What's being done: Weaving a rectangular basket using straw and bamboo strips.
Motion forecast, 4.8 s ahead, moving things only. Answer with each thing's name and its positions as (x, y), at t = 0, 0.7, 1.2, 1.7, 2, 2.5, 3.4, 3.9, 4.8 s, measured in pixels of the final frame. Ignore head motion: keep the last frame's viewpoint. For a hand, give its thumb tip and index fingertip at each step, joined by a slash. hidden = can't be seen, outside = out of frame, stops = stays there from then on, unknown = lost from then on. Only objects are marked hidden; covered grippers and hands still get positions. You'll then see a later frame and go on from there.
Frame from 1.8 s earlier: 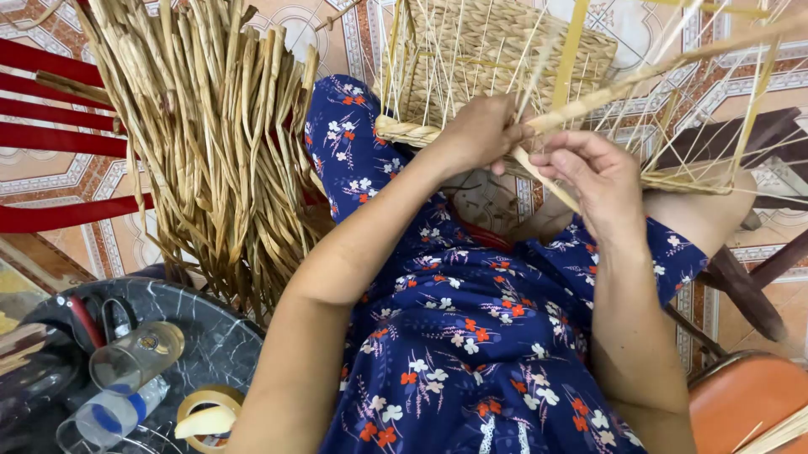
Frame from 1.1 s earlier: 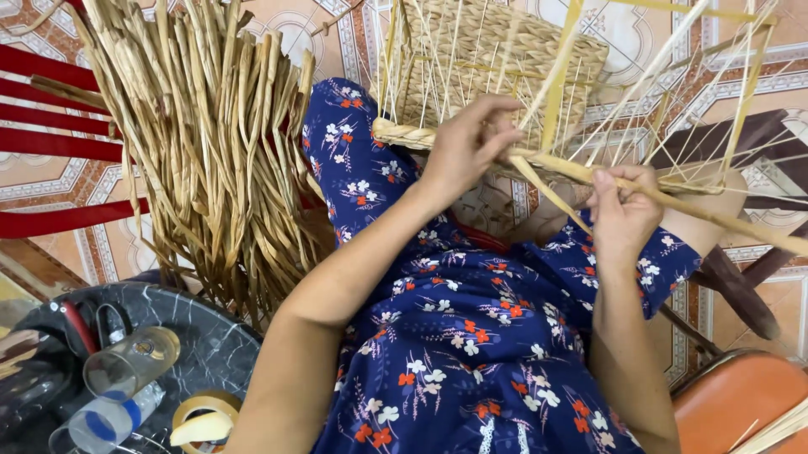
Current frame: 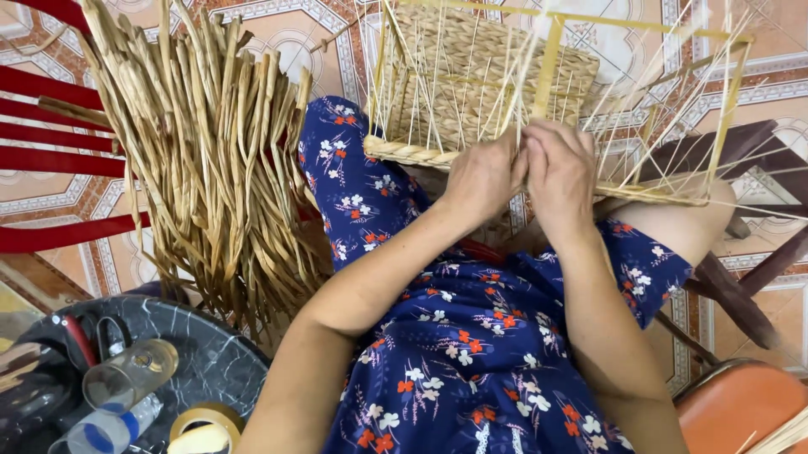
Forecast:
rectangular straw basket with bamboo frame: (537, 101) (545, 99) (538, 98) (540, 106) (536, 106) (534, 106) (526, 129) (533, 123) (536, 115)
left hand: (528, 148)/(518, 138) (539, 142)/(535, 123) (503, 178)/(525, 152) (447, 166)/(483, 140) (461, 173)/(471, 155) (439, 161)/(472, 139) (418, 157)/(429, 133) (424, 109)/(423, 101) (475, 94)/(481, 86)
right hand: (536, 141)/(532, 124) (587, 129)/(596, 105) (593, 193)/(593, 176) (595, 193)/(594, 184) (595, 194)/(593, 183) (594, 192)/(593, 181) (608, 177)/(603, 168) (598, 186)/(596, 177) (592, 180)/(592, 171)

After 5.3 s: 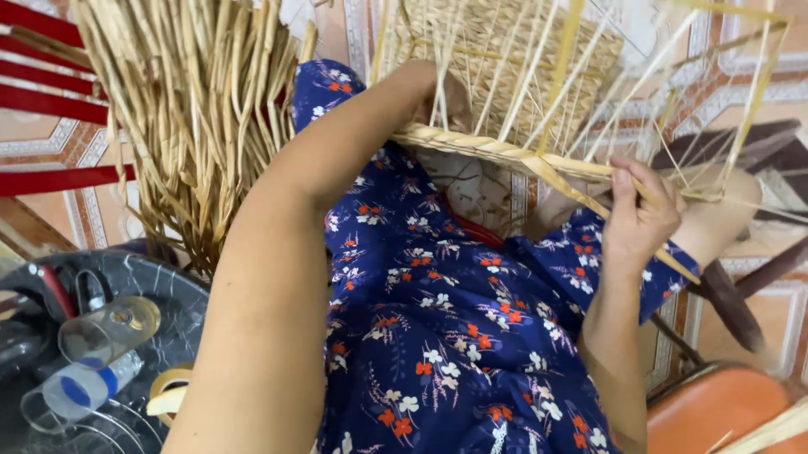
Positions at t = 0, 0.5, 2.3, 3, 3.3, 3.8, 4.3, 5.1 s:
rectangular straw basket with bamboo frame: (555, 82) (506, 85) (562, 85) (554, 85) (551, 85) (545, 85) (547, 83) (552, 80)
long dried straw strand: hidden hidden hidden (712, 245) (696, 245) (684, 230) (676, 238) (664, 232)
left hand: (485, 64)/(480, 54) (139, 58)/(140, 63) (524, 200)/(533, 194) (526, 139)/(534, 127) (519, 139)/(533, 131) (520, 137)/(530, 120) stops
right hand: (620, 170)/(619, 161) (678, 217)/(667, 208) (737, 262)/(750, 244) (559, 177)/(570, 169) (551, 151)/(559, 153) (552, 141)/(555, 145) (546, 137)/(546, 141) (553, 151)/(555, 148)

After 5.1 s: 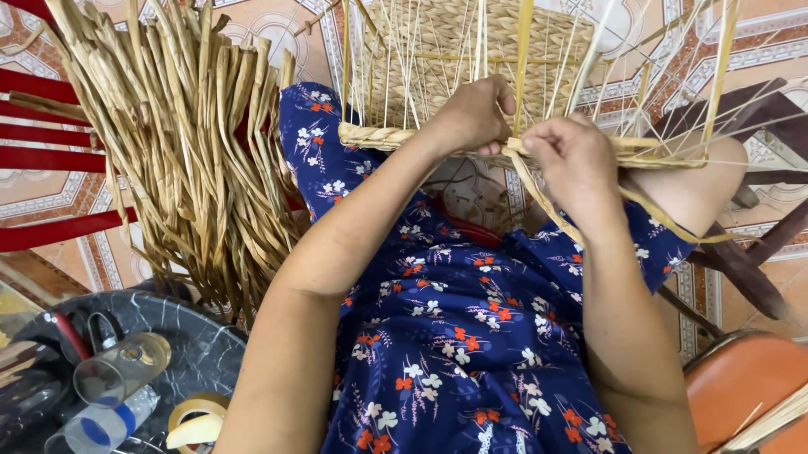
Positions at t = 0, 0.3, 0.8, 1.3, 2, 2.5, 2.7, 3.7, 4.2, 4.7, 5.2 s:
rectangular straw basket with bamboo frame: (520, 73) (519, 76) (520, 80) (520, 74) (519, 72) (523, 75) (525, 69) (525, 70) (523, 73) (517, 71) (503, 83)
long dried straw strand: (650, 208) (657, 217) (652, 228) (666, 228) (684, 245) (692, 257) (606, 187) (627, 210) (616, 227) (689, 261) (653, 265)
left hand: (504, 133)/(509, 114) (503, 130)/(508, 114) (506, 126)/(509, 114) (503, 137)/(508, 116) (506, 169)/(544, 138) (533, 136)/(528, 130) (527, 137)/(522, 126) (518, 143)/(525, 133) (533, 131)/(527, 128) (524, 140)/(522, 130) (520, 147)/(521, 143)
right hand: (530, 142)/(532, 139) (526, 128)/(529, 129) (528, 137)/(526, 136) (530, 153)/(539, 140) (568, 198)/(569, 184) (575, 139)/(564, 131) (568, 116)/(566, 109) (567, 136)/(575, 133) (587, 190)/(591, 187) (555, 131)/(558, 129) (556, 157)/(557, 137)

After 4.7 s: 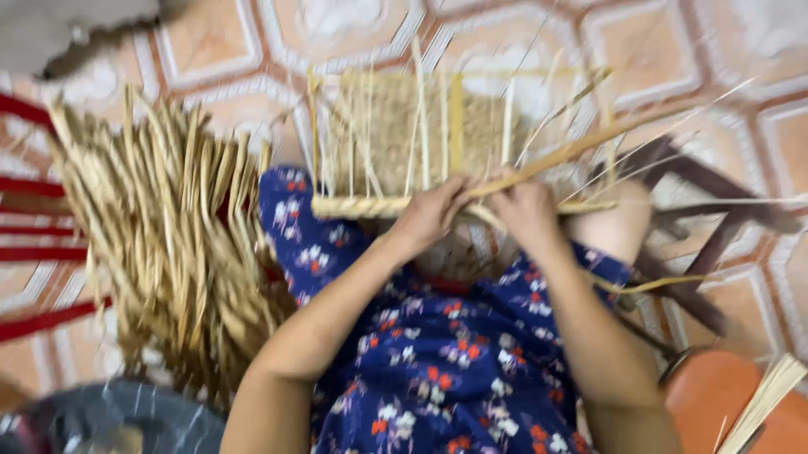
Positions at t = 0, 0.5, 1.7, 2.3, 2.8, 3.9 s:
rectangular straw basket with bamboo frame: (454, 145) (444, 155) (439, 151) (443, 153) (443, 154) (456, 148)
long dried straw strand: (619, 288) (591, 295) (571, 281) (581, 188) (586, 273) (679, 217)
left hand: (468, 198)/(465, 191) (466, 205)/(467, 201) (470, 193)/(467, 190) (481, 197)/(472, 203) (479, 207)/(470, 202) (500, 217)/(497, 206)
right hand: (494, 189)/(496, 187) (495, 210)/(494, 195) (471, 247)/(496, 197) (501, 217)/(502, 200) (491, 193)/(494, 191) (537, 220)/(540, 189)

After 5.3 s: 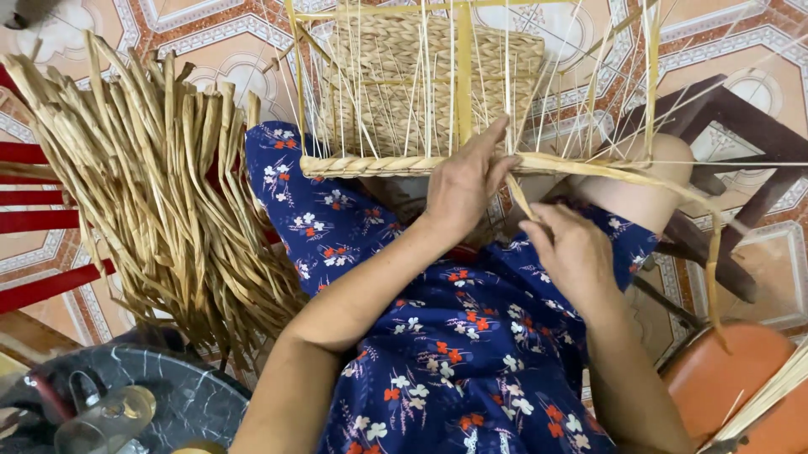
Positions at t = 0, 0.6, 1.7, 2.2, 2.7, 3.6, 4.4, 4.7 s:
long dried straw strand: (675, 189) (683, 246) (550, 241) (549, 229) (555, 227) (628, 152) (619, 183) (664, 181)
left hand: (517, 162)/(504, 115) (532, 153)/(521, 144) (535, 141)/(532, 132) (533, 149)/(535, 143) (532, 166)/(527, 136) (554, 153)/(540, 148) (548, 153)/(538, 141) (545, 151)/(537, 138)
right hand: (525, 218)/(533, 203) (578, 174)/(581, 154) (625, 164)/(610, 158) (587, 153)/(583, 137) (621, 156)/(623, 154) (576, 176)/(579, 160) (548, 233)/(565, 219) (612, 195)/(611, 176)

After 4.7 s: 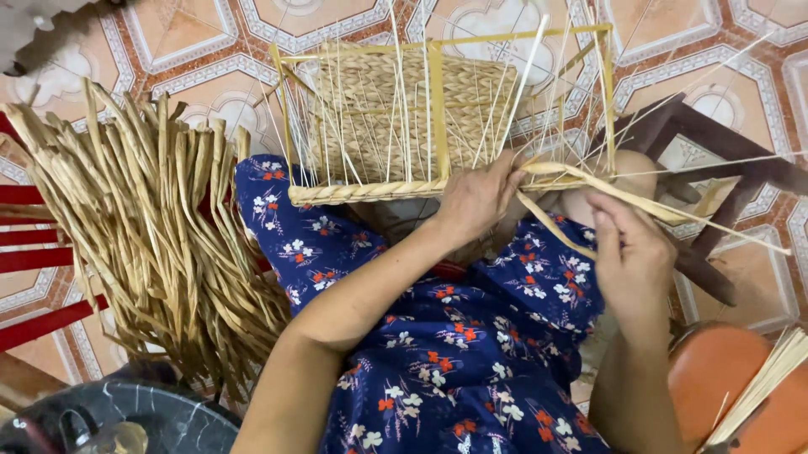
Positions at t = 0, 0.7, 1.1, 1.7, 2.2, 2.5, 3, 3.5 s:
long dried straw strand: (631, 199) (663, 192) (627, 181) (656, 170) (609, 216) (587, 234) (556, 212) (562, 209)
left hand: (521, 175)/(513, 163) (520, 169)/(510, 163) (525, 171)/(521, 164) (523, 174)/(527, 150) (535, 171)/(532, 165) (539, 181)/(542, 174) (543, 175)/(538, 168) (545, 171)/(559, 153)
right hand: (585, 214)/(583, 196) (592, 200)/(581, 197) (549, 196)/(540, 186) (548, 175)/(550, 173) (587, 199)/(584, 192) (557, 248)/(543, 247) (580, 186)/(581, 160) (569, 170)/(581, 164)

